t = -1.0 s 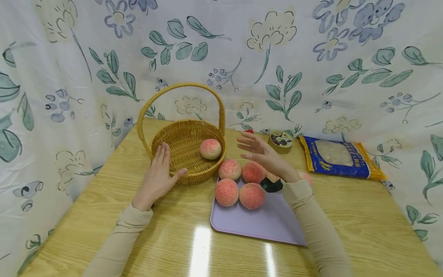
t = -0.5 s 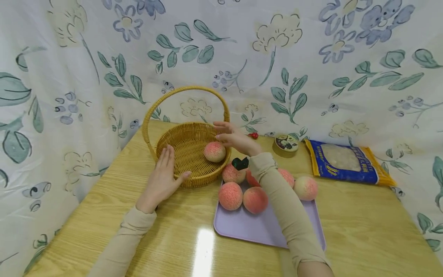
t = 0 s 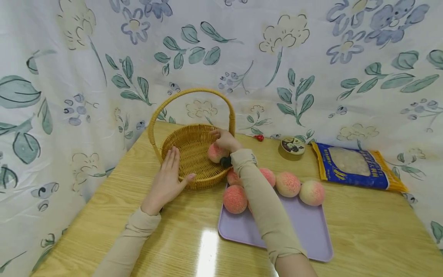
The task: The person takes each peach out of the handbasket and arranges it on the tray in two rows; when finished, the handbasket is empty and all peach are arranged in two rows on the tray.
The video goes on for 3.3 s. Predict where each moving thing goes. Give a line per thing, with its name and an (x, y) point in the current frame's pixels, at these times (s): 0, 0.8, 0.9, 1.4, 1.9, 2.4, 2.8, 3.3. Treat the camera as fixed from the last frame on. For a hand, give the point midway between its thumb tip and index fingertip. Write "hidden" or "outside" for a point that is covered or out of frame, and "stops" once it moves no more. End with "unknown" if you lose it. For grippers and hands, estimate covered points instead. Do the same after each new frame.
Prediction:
pink and yellow peach: (217, 152) (214, 151) (213, 148) (217, 142) (225, 142) (245, 148) (271, 158) (292, 181)
right hand: (208, 138) (205, 137) (205, 134) (211, 127) (220, 127) (241, 132) (264, 142) (285, 163)

